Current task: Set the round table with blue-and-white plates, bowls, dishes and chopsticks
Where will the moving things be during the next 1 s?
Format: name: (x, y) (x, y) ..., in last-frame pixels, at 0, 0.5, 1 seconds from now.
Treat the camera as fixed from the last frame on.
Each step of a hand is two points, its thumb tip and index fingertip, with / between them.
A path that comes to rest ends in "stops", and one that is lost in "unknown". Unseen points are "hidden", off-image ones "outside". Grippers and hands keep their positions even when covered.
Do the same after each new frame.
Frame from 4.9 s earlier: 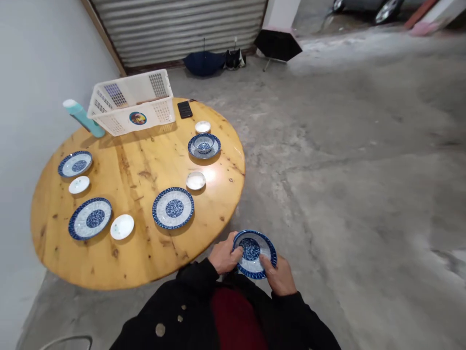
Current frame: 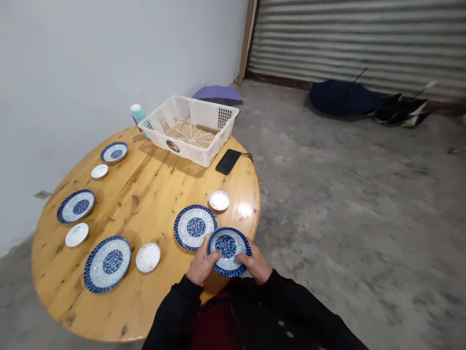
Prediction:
blue-and-white patterned dish: (229, 252) (243, 290) (309, 256)
small blue-and-white bowl: (228, 248) (240, 288) (313, 251)
left hand: (220, 254)/(219, 233) (233, 290)/(236, 269) (304, 257)/(298, 238)

